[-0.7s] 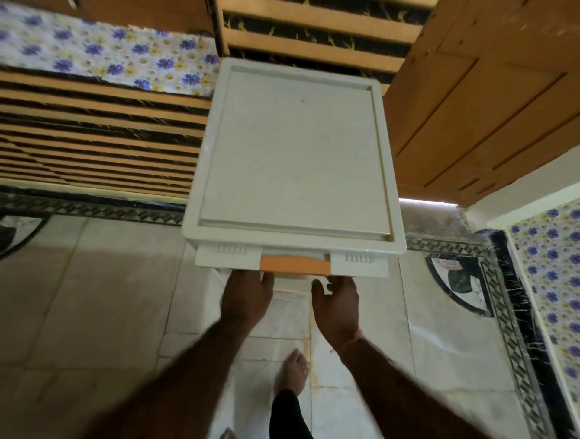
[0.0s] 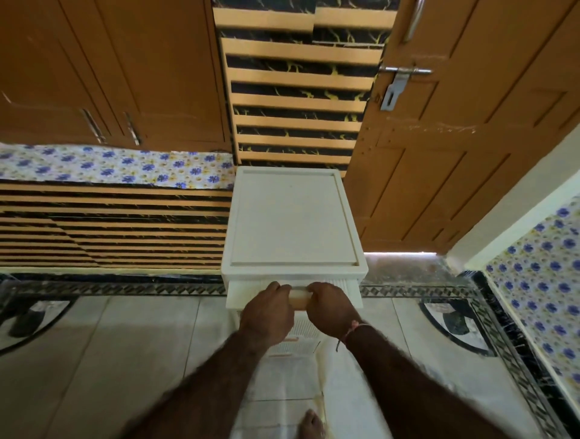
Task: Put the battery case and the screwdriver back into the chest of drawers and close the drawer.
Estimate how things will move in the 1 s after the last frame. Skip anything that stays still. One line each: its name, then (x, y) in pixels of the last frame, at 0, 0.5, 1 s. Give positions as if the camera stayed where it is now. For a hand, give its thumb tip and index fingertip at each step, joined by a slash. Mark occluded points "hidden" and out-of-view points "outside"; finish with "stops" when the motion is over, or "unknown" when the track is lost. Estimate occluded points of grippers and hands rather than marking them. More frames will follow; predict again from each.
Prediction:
white ribbed drawer panel with orange handle: (295, 291) (294, 335) (295, 334)
left hand: (288, 301)/(291, 288) (287, 380)/(287, 375) (291, 378)/(290, 374)
right hand: (313, 300)/(307, 295) (313, 373)/(313, 380) (312, 381)/(312, 380)

